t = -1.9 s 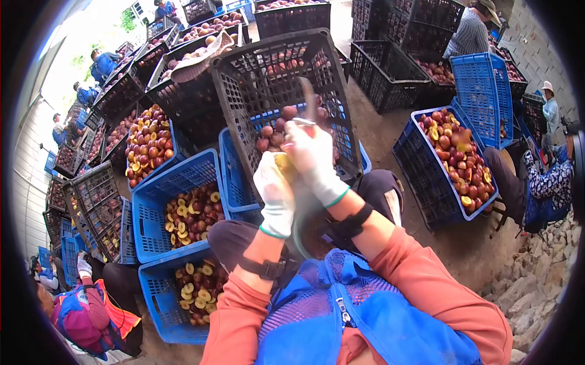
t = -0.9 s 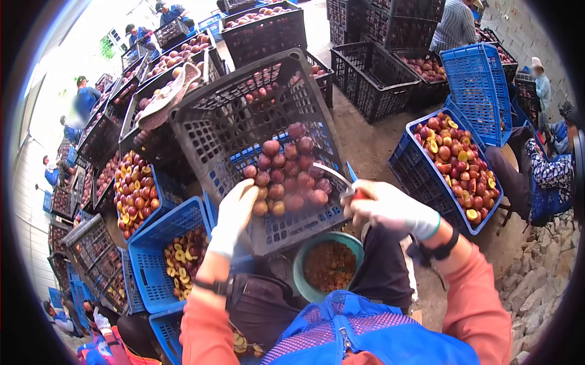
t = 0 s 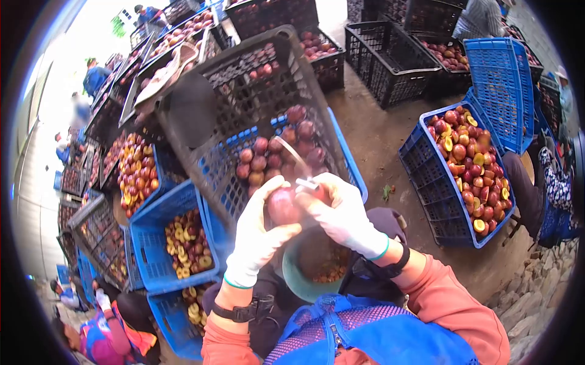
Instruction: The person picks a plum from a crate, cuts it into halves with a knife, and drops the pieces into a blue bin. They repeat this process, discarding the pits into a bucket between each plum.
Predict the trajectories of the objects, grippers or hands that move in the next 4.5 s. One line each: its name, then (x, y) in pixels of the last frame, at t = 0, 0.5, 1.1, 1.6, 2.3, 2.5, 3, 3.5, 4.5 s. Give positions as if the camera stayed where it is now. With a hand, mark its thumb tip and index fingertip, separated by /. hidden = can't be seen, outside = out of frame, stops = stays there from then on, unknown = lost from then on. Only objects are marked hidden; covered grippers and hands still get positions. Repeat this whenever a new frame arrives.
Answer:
curved knife with red handle: (304, 175) (318, 283) (295, 287) (296, 282) (293, 298) (297, 295) (300, 296) (294, 291) hidden
red plum: (284, 205) (265, 260) (281, 283) (277, 292) (272, 300) (275, 297) (279, 297) (274, 304) (301, 309)
left hand: (298, 227)/(279, 183) (279, 264)/(255, 241) (253, 276)/(279, 268) (276, 290)/(282, 277) (279, 316)/(272, 273) (288, 310)/(276, 273) (297, 312)/(288, 279) (287, 327)/(283, 277) (288, 280)/(310, 281)
right hand: (300, 197)/(301, 190) (307, 298)/(316, 307) (297, 301)/(300, 294) (295, 297)/(296, 296) (294, 316)/(302, 307) (296, 314)/(306, 306) (300, 313)/(302, 302) (295, 314)/(290, 304) (293, 321)/(291, 315)

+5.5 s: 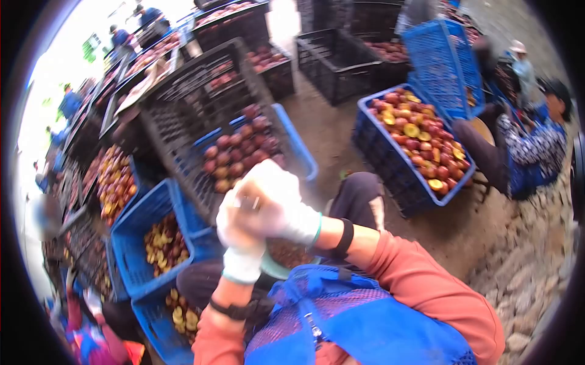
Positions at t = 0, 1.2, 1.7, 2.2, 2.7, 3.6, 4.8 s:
curved knife with red handle: (251, 203) (264, 164) (285, 233) (252, 201) (234, 246) (241, 228) (252, 244)
red-yellow plum: hidden hidden (237, 180) (220, 201) (232, 234) (237, 235) (225, 243)
left hand: (252, 200)/(247, 190) (199, 214)/(197, 206) (243, 186)/(238, 177) (200, 197)/(223, 191) (212, 221)/(234, 224) (218, 226)/(230, 225) (226, 263)/(239, 216)
right hand: (234, 203)/(247, 196) (265, 177)/(264, 180) (281, 237)/(277, 247) (253, 213)/(252, 218) (239, 258)/(241, 250) (241, 240)/(250, 238) (246, 260)/(244, 246)

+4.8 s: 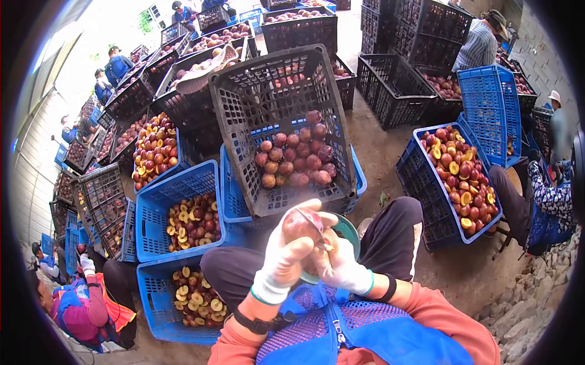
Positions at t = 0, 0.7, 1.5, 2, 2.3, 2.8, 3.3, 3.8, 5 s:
curved knife with red handle: (319, 235) (325, 225) (328, 228) (332, 228) (325, 217) (317, 270) (317, 248) (317, 138) (354, 196)
red-yellow plum: (302, 227) (312, 221) (303, 217) (298, 233) (316, 229) (324, 266) (304, 231) (284, 195) hidden
left hand: (306, 245)/(316, 206) (336, 238)/(324, 200) (319, 245)/(314, 193) (315, 259)/(312, 223) (305, 217)/(317, 215) (334, 242)/(337, 230) (336, 206)/(340, 195) (263, 185)/(283, 188) (301, 183)/(295, 169)
right hand: (309, 249)/(310, 236) (311, 245)/(312, 221) (326, 238)/(313, 235) (333, 247)/(335, 238) (325, 225)/(331, 207) (328, 274)/(334, 253) (323, 248)/(339, 231) (296, 148)/(294, 157) (355, 203)/(348, 206)

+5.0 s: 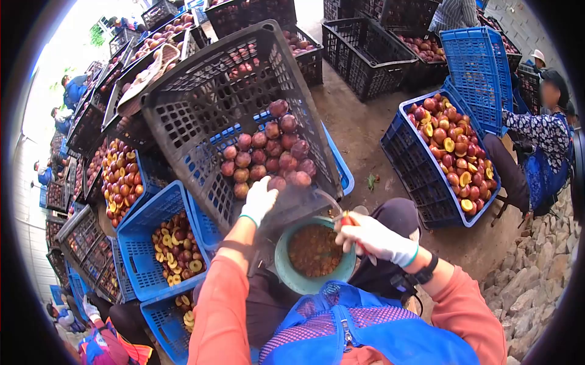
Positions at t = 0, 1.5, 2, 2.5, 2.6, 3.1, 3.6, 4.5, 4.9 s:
curved knife with red handle: (342, 217) (288, 271) (287, 276) (290, 288) (289, 289) (290, 281) (285, 283) (307, 291) (313, 291)
dark red plum: (276, 184) (274, 272) (270, 272) (258, 293) (259, 294) (270, 290) (261, 289) (272, 310) (259, 282)
left hand: (277, 192)/(267, 175) (251, 267)/(277, 261) (243, 264)/(267, 257) (272, 307)/(267, 274) (274, 308)/(269, 276) (287, 301)/(279, 281) (274, 302)/(280, 270) (300, 335)/(284, 291) (238, 272)/(261, 265)
right hand: (345, 228)/(337, 229) (296, 288)/(298, 281) (296, 287)/(299, 301) (294, 306)/(301, 296) (293, 307)/(300, 297) (293, 304)/(300, 297) (283, 302)/(282, 288) (307, 310)/(300, 300) (309, 297)/(313, 287)

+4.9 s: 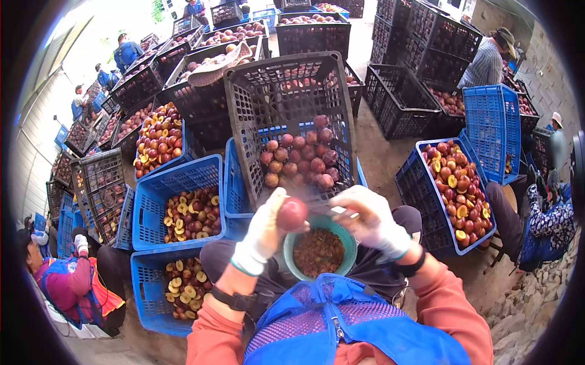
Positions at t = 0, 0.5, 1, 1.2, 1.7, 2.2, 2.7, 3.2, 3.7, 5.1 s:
curved knife with red handle: (338, 211) (311, 269) (274, 166) (269, 160) (288, 269) (314, 120) (294, 161) (224, 180) (328, 146) (347, 184)
dark red plum: (292, 214) (312, 251) (275, 200) (270, 197) (276, 199) (283, 202) (253, 225) (193, 250) hidden hidden
plum half: hidden hidden hidden hidden hidden (291, 166) (295, 199) (206, 206) hidden hidden
left hand: (281, 197)/(296, 202) (331, 251)/(338, 234) (263, 184)/(276, 174) (255, 183)/(268, 180) (302, 251)/(305, 228) (261, 178)/(285, 181) (226, 197)/(265, 206) (182, 253)/(192, 233) (228, 211)/(234, 199) (308, 179)/(293, 172)
right hand: (334, 216)/(339, 207) (310, 255)/(310, 243) (273, 174)/(284, 179) (267, 173)/(277, 178) (293, 261)/(294, 249) (294, 128)/(289, 137) (291, 167)/(284, 178) (216, 187)/(216, 194) (335, 161)/(330, 160) (351, 189)/(344, 188)

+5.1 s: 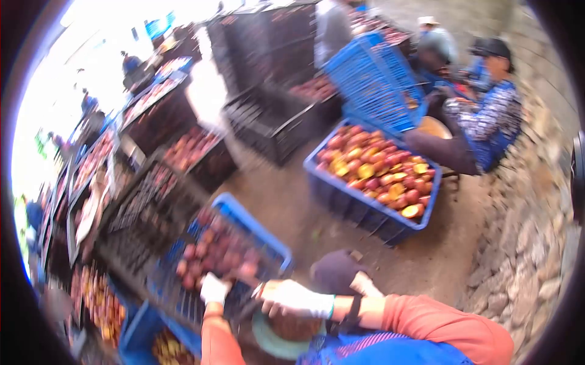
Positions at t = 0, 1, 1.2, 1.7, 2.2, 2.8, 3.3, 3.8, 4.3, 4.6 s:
curved knife with red handle: (256, 287) (245, 342) (247, 341) (242, 343) (247, 354) (254, 351) (252, 345) (250, 346) stops
red plum: hidden (241, 351) (243, 352) (244, 355) (220, 356) (234, 359) (228, 347) (223, 354) stops
left hand: (230, 277)/(213, 278) (217, 344)/(238, 342) (220, 346)/(236, 345) (223, 351)/(229, 341) outside/(210, 340) (248, 363)/(224, 345) (235, 346)/(225, 336) (224, 355)/(226, 345) (236, 360)/(220, 338) outside/(213, 337)
right hand: (263, 288)/(255, 294) (256, 353)/(256, 346) (258, 349)/(260, 344) (254, 355)/(256, 350) (259, 364)/(261, 357) (263, 364)/(266, 357) (256, 356)/(259, 348) stops

